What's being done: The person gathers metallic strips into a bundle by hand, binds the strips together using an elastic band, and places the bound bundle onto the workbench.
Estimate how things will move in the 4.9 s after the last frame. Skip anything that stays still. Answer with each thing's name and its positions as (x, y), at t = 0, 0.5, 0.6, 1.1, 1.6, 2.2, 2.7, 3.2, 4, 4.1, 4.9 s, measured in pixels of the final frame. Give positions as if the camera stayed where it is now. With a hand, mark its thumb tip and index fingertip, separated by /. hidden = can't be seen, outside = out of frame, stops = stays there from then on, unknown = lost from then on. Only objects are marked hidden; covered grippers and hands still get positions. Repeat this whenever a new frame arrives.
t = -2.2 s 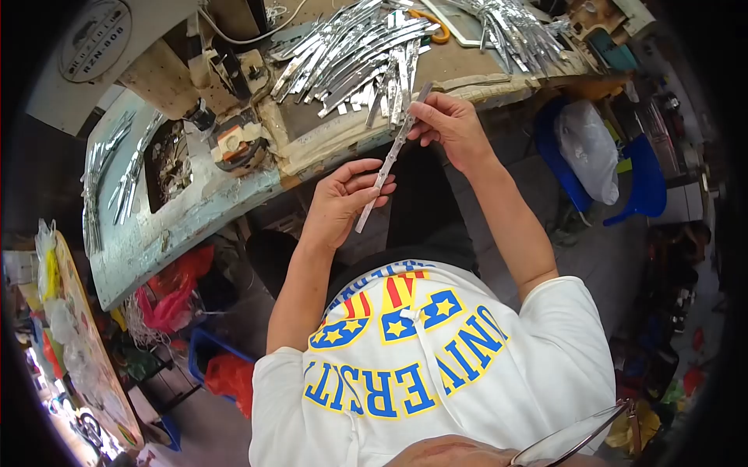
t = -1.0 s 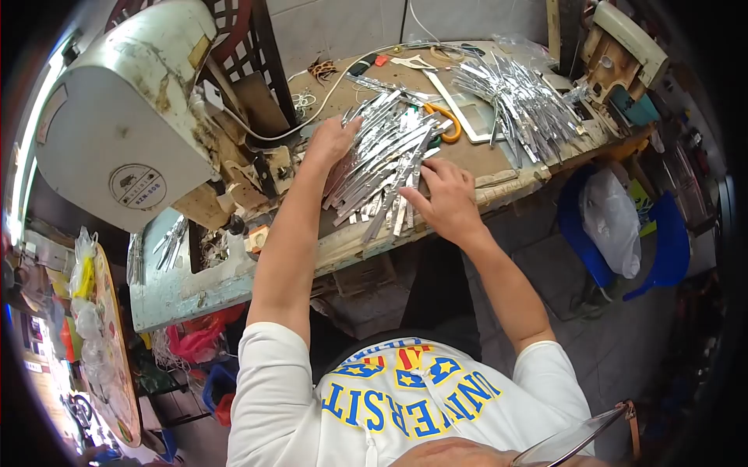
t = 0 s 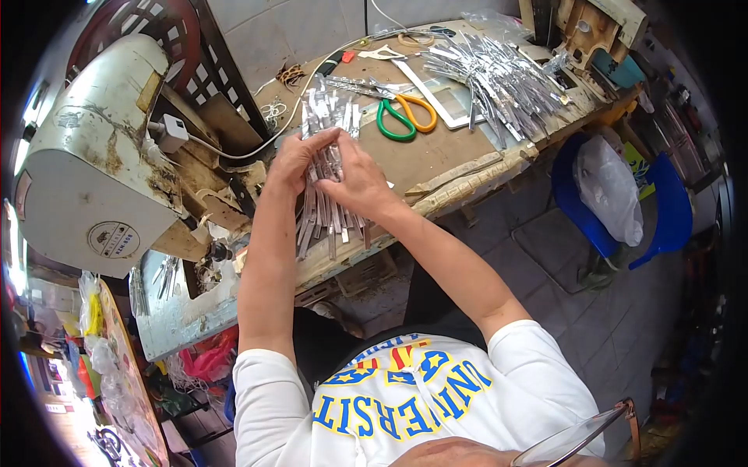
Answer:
bundle of silver metallic strips: (330, 169) (332, 176) (333, 176) (326, 176) (316, 178) (307, 175) stops
left hand: (334, 128)/(332, 132) (332, 134)/(331, 136) (332, 134)/(331, 138) (307, 132)/(323, 131) (292, 141)/(300, 136) (277, 146)/(287, 139) (274, 147)/(283, 144) (273, 149)/(281, 146) (273, 148)/(281, 148) (272, 148)/(279, 148) (272, 144)/(285, 141)
right hand: (322, 183)/(340, 132) (334, 137)/(366, 125) (331, 141)/(356, 131) (310, 137)/(338, 124) (308, 136)/(308, 133) (315, 151)/(310, 129) (332, 150)/(334, 150) (341, 160)/(350, 156) (366, 170)/(368, 166) (365, 182)/(371, 176) (291, 142)/(295, 136)

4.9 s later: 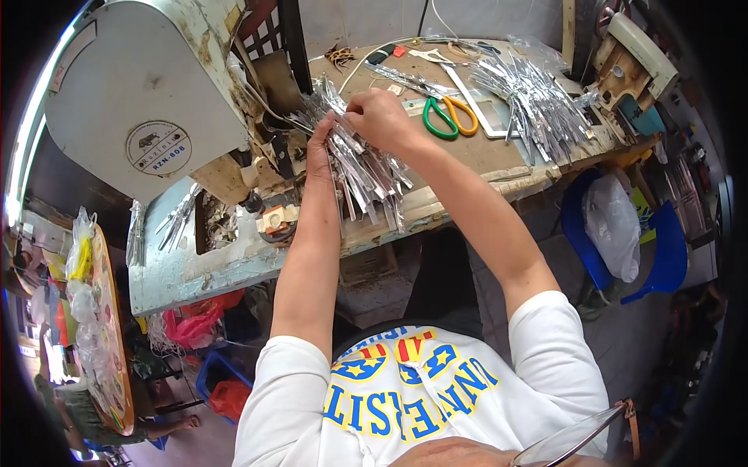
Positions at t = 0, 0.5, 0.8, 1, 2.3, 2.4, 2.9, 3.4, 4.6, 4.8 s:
left hand: (330, 110)/(341, 111) (334, 114)/(345, 114) (333, 113)/(342, 111) (336, 117)/(343, 113) (344, 117)/(355, 115) (344, 115)/(360, 116) (352, 116)/(364, 116) (344, 114)/(353, 113) stops
right hand: (348, 113)/(351, 109) (351, 118)/(361, 120) (360, 144)/(368, 142) (364, 145)/(375, 146) (392, 127)/(404, 126) (398, 143)/(410, 137) (386, 118)/(393, 119) (392, 135)/(391, 132) (396, 132)/(396, 130) (397, 126)/(407, 127)

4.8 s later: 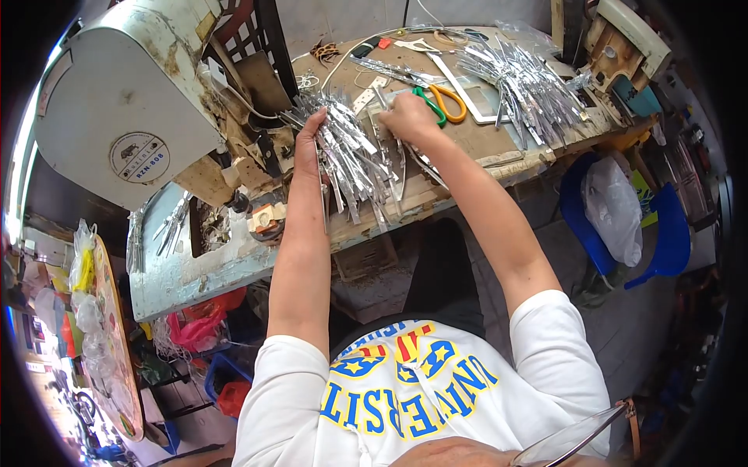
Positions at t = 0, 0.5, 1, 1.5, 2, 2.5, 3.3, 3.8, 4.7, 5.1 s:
bundle of silver metallic strips: (346, 149) (345, 148) (345, 144) (342, 148) (334, 140) (332, 141) (333, 137) (329, 136) (332, 140) (329, 142)
pale elastic band: hidden hidden hidden (367, 77) (367, 77) (364, 72) (359, 66) (373, 49) (384, 124) (406, 133)
left hand: (324, 110)/(336, 110) (323, 109)/(334, 109) (331, 112)/(340, 110) (326, 111)/(342, 102) (309, 112)/(335, 110) (304, 111)/(333, 112) (308, 109)/(331, 108) (307, 109)/(332, 110) (306, 111)/(335, 108) (292, 111)/(335, 109)
right hand: (383, 118)/(393, 118) (375, 130)/(389, 124) (347, 93)/(343, 109) (320, 96)/(324, 88) (365, 81)/(371, 79) (376, 75)/(380, 78) (368, 67)/(370, 67) (369, 33)/(370, 33) (365, 153)/(371, 157) (371, 110)/(382, 117)

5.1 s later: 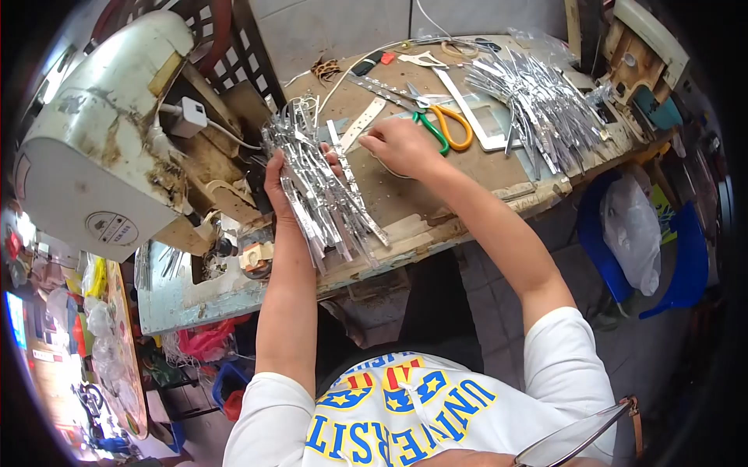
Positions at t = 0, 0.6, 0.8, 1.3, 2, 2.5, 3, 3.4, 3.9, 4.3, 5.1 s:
bundle of silver metallic strips: (314, 181) (316, 181) (320, 182) (319, 180) (315, 180) (319, 179) (323, 179) (323, 183) (320, 179) (323, 177) (334, 175)
pale elastic band: (395, 172) (382, 174) (387, 165) (403, 141) (334, 147) (359, 169) (379, 100) (342, 149) (329, 164) (348, 160) (340, 149)
left hand: (272, 150)/(321, 143) (290, 147)/(317, 143) (290, 146)/(304, 140) (288, 147)/(330, 144) (276, 150)/(321, 133) (286, 148)/(328, 132) (293, 147)/(331, 132) (292, 150)/(326, 141) (297, 151)/(324, 147) (298, 148)/(333, 138) (332, 153)/(355, 152)
right hand: (363, 141)/(377, 147) (354, 143)/(360, 149) (335, 148)/(339, 150) (395, 115)/(381, 110) (356, 140)/(351, 133) (398, 131)/(368, 96) (384, 101)/(388, 53) (371, 130)/(373, 134) (366, 144)/(348, 150) (364, 149)/(350, 138) (343, 140)/(344, 135)

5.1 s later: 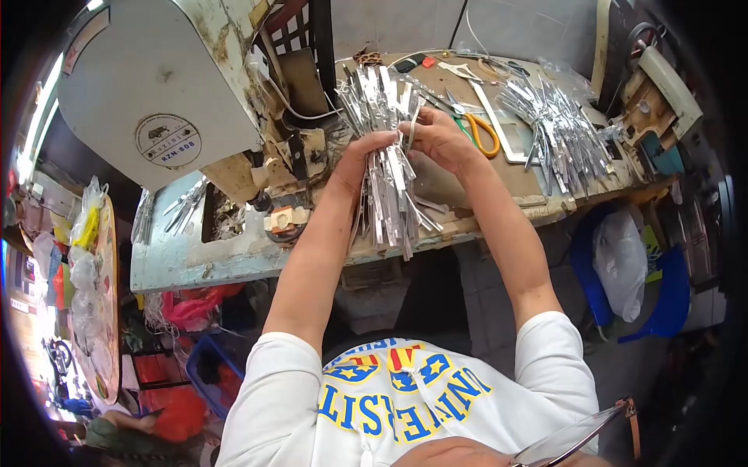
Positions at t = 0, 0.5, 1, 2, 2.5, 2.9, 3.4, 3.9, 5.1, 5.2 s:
pale elastic band: (413, 128) (439, 107) (408, 107) (416, 115) (406, 124) (416, 135) hidden hidden hidden hidden
left hand: (390, 133)/(406, 137) (402, 144)/(412, 147) (397, 139)/(406, 139) (391, 142)/(402, 139) (383, 141)/(396, 135) (381, 138)/(394, 138) (382, 135)/(385, 138) (377, 135)/(394, 136) stops
right hand: (400, 124)/(397, 120) (429, 106)/(425, 85) (395, 112)/(405, 98) (404, 109)/(407, 102) (399, 116)/(389, 115) (420, 132)/(405, 130) (415, 155)/(424, 166) (411, 179)/(418, 184) (389, 149)/(390, 143) (402, 143)/(397, 141)

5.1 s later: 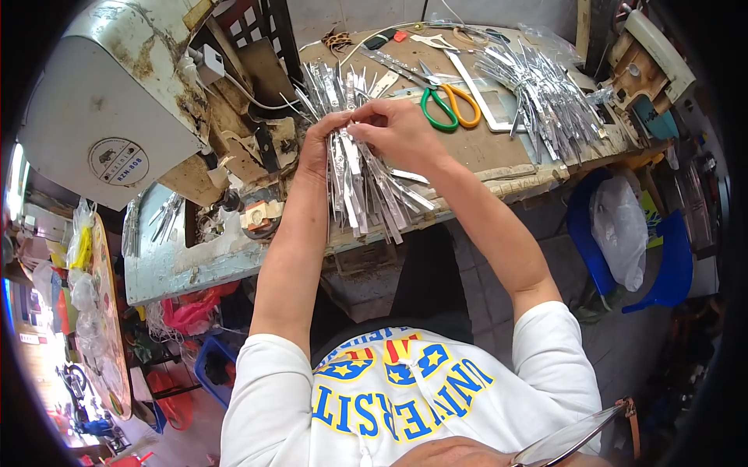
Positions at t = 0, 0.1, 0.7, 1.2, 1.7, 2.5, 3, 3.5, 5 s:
bundle of silver metallic strips: (351, 146) (350, 145) (355, 144) (355, 143) (358, 142) (364, 136) (377, 148) (392, 165) (377, 147)
pale elastic band: hidden hidden (376, 115) (375, 116) (388, 108) (380, 67) (358, 80) (349, 153) (346, 121)
left hand: (343, 112)/(364, 111) (341, 113)/(362, 114) (343, 115)/(367, 114) (346, 114)/(368, 114) (349, 115)/(364, 114) (371, 121)/(376, 122) (397, 142)/(396, 114) (400, 159)/(394, 142) (393, 127)/(399, 120)
right hand: (355, 129)/(357, 123) (368, 122)/(364, 120) (378, 120)/(372, 118) (376, 119)/(374, 131) (397, 101)/(395, 91) (367, 71)/(367, 60) (361, 95)/(342, 74) (354, 158)/(346, 136) (389, 59)/(393, 33)

